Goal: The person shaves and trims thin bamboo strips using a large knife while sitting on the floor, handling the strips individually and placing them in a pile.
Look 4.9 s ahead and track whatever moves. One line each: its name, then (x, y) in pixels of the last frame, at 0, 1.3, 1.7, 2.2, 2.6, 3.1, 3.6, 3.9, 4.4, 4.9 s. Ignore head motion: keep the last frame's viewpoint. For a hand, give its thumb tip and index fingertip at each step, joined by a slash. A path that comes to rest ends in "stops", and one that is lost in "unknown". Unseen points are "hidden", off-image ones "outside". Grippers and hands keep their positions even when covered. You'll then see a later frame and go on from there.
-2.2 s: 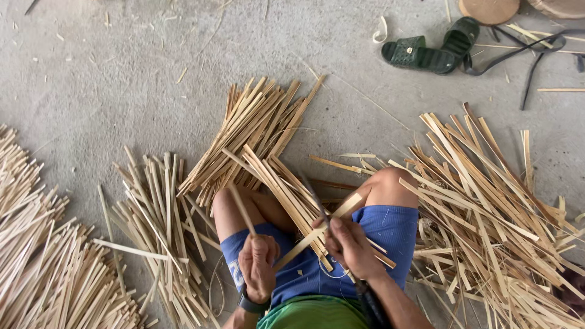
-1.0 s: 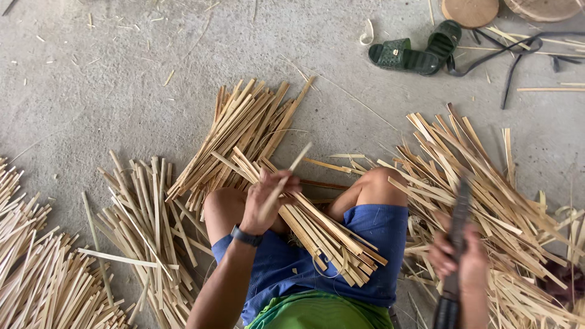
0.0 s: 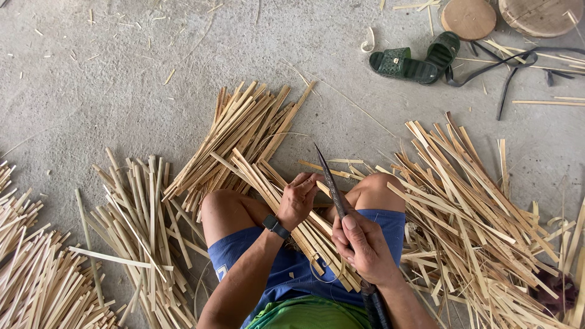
large knife with black handle: (352, 236) (359, 237) (351, 223) (363, 225) (402, 222) (443, 256) (337, 249) (326, 268) (391, 256) (371, 262)
thin pale bamboo strip: (316, 185) (311, 171) (325, 185) (336, 184) (351, 172) (256, 176) (392, 188) (412, 187) (349, 221) (324, 224)
left hand: (317, 185)/(322, 175) (312, 180)/(319, 168) (334, 186)/(335, 177) (337, 188)/(338, 185) (306, 177)/(319, 181) (224, 176)/(232, 176) (289, 235)/(297, 239) (298, 244)/(300, 251) (236, 259)/(244, 261) (266, 251)/(272, 253)
right hand: (350, 219)/(340, 239) (358, 233)/(346, 197) (347, 205)/(332, 182) (364, 203)/(337, 190) (417, 191)/(401, 199) (445, 230)/(432, 215) (331, 228)/(319, 234) (321, 241)/(308, 252) (382, 221)/(363, 223) (367, 223)/(353, 239)

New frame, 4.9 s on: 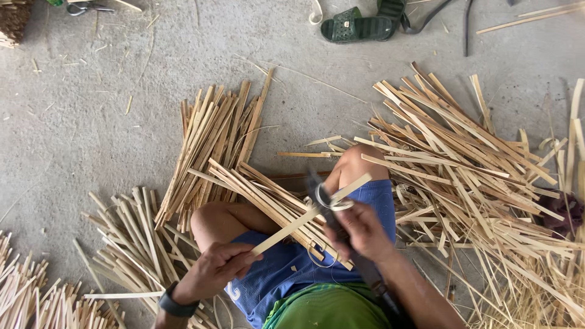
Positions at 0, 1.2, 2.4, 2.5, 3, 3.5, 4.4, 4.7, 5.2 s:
large knife with black handle: (352, 249) (389, 235) (330, 225) (329, 225) (322, 228) (327, 235) (365, 217) (381, 213) (332, 228)
bamboo strip with curled shaving: hidden (285, 224) (293, 176) (294, 176) (293, 178) (292, 181) (314, 164) (322, 159) (285, 222)
left hand: (251, 260)/(260, 260) (278, 224)/(286, 213) (291, 178)/(291, 168) (290, 178)/(291, 167) (287, 182)/(290, 174) (291, 184)/(291, 172) (283, 172)/(299, 164) (303, 175)/(301, 164) (247, 232)/(255, 234)
right hand: (339, 210)/(330, 229) (377, 212)/(376, 213) (324, 209)/(305, 211) (322, 209)/(304, 214) (315, 219)/(298, 192) (324, 237)/(305, 200) (349, 199)/(341, 185) (375, 184)/(372, 177) (326, 190)/(304, 206)

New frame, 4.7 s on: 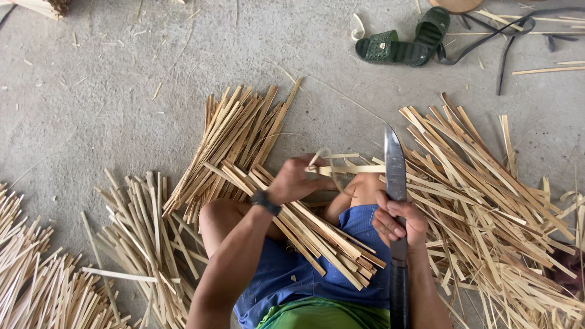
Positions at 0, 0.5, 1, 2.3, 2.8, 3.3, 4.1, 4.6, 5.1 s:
large knife with black handle: (398, 233) (347, 240) (383, 230) (431, 191) (399, 237) (345, 241) (335, 253) (358, 256) (334, 240)
bamboo strip with curled shaving: (346, 170) (301, 227) (282, 207) hidden hidden hidden hidden hidden hidden
flat pale bamboo strip: hidden hidden hidden (306, 235) (304, 207) (310, 182) (177, 203) (223, 162) (305, 184)
left hand: (324, 183)/(323, 172) (262, 230)/(269, 235) (243, 274)/(261, 288) (308, 241)/(312, 235) (290, 203)/(292, 204) (310, 185)/(313, 174) (217, 185)/(212, 181) (227, 166)/(234, 159) (308, 184)/(309, 176)
right hand: (396, 204)/(393, 196) (346, 202)/(320, 214) (387, 200)/(369, 222) (434, 190)/(399, 189) (410, 214)/(377, 208) (349, 217)/(320, 208) (295, 215)/(311, 231) (322, 201)/(332, 191) (327, 218)/(307, 197)

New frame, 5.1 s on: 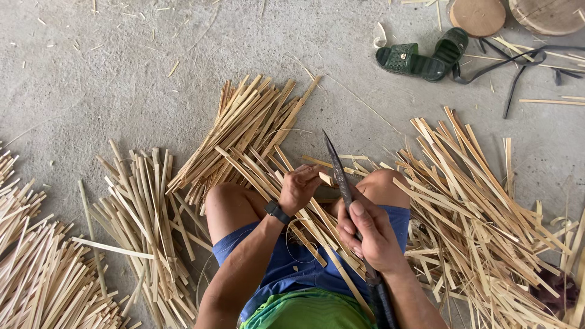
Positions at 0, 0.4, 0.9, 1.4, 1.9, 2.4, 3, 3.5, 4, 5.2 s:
large knife with black handle: (359, 228) (355, 233) (357, 233) (357, 233) (359, 227) (358, 236) (412, 228) (333, 250) (372, 251) (365, 260)
flat pale bamboo strip: (319, 175) (324, 179) (324, 179) (325, 182) (322, 181) (325, 193) (354, 174) (261, 226) (250, 249) (289, 185)
curved tan bamboo sliver: hidden hidden hidden hidden hidden hidden hidden (313, 230) (335, 248) (532, 178)
left hand: (323, 176)/(325, 168) (324, 180)/(328, 171) (324, 178)/(329, 171) (325, 179)/(330, 170) (324, 181)/(327, 167) (334, 188)/(335, 184) (342, 183)/(340, 171) (269, 238)/(272, 252) (240, 270)/(258, 281) (325, 225)/(323, 209)
right hand: (357, 207)/(335, 185) (352, 211)/(332, 216) (354, 215)/(342, 234) (353, 218)/(336, 215) (348, 213)/(341, 178) (366, 205)/(352, 218) (434, 191)/(404, 182) (331, 219)/(309, 238) (372, 213)/(347, 225) (359, 231)/(342, 239)

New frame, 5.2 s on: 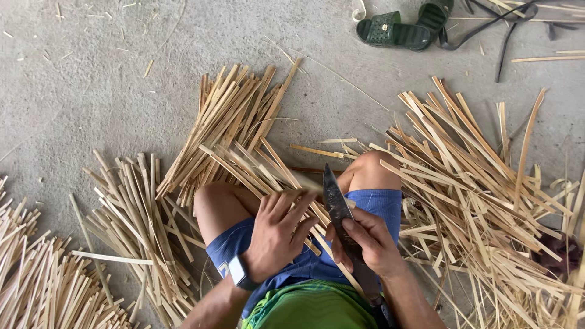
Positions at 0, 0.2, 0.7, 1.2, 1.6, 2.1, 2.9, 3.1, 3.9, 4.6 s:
large knife with black handle: (354, 249) (367, 242) (453, 230) (434, 146) (402, 18) outside (282, 16) (283, 32) (296, 6) (386, 195)
flat pale bamboo strip: (283, 175) outside outside outside outside outside (354, 29) (354, 33) (292, 93) (310, 135)
left hand: (312, 216)/(308, 200) (321, 181)/(324, 164) (309, 171)/(308, 165) (325, 153)/(313, 123) (341, 168)/(304, 131) (340, 171)/(304, 136) (336, 166)/(301, 134) (334, 168)/(300, 135) (298, 96)/(300, 91) (311, 136)/(317, 121)
right hand: (346, 220)/(330, 229) (365, 218)/(348, 218) (458, 210)/(449, 203) (411, 186)/(417, 189) (399, 65)/(406, 56) (448, 0)/outside (313, 44)/(312, 25) (318, 49)/(316, 41) (300, 79)/(304, 76) (386, 192)/(370, 188)

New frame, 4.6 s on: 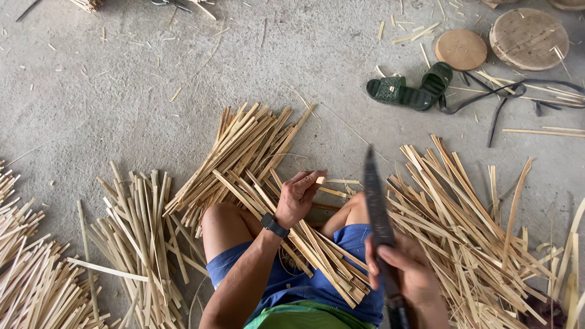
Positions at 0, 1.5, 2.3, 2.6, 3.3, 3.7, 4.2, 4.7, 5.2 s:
large knife with black handle: (384, 251) (347, 236) (363, 243) (433, 251) (317, 285) (327, 280) (393, 261) (418, 285) (389, 286)
flat pale bamboo strip: (315, 181) (320, 191) (329, 192) (281, 179) (387, 160) (393, 208) (291, 237) hidden hidden
left hand: (317, 182)/(324, 170) (315, 196)/(321, 183) (324, 196)/(331, 195) (289, 177)/(296, 180) (286, 247)/(293, 252) (273, 259)/(285, 256) (173, 271)/(183, 274) (174, 283)/(143, 276) (317, 264)/(322, 259)
right hand: (384, 249)/(369, 241) (346, 224)/(326, 220) (368, 214)/(360, 234) (442, 208)/(441, 197) (311, 251)/(297, 225) (325, 253)/(312, 263) (400, 221)/(387, 227) (426, 241)/(412, 230) (379, 241)/(373, 243)

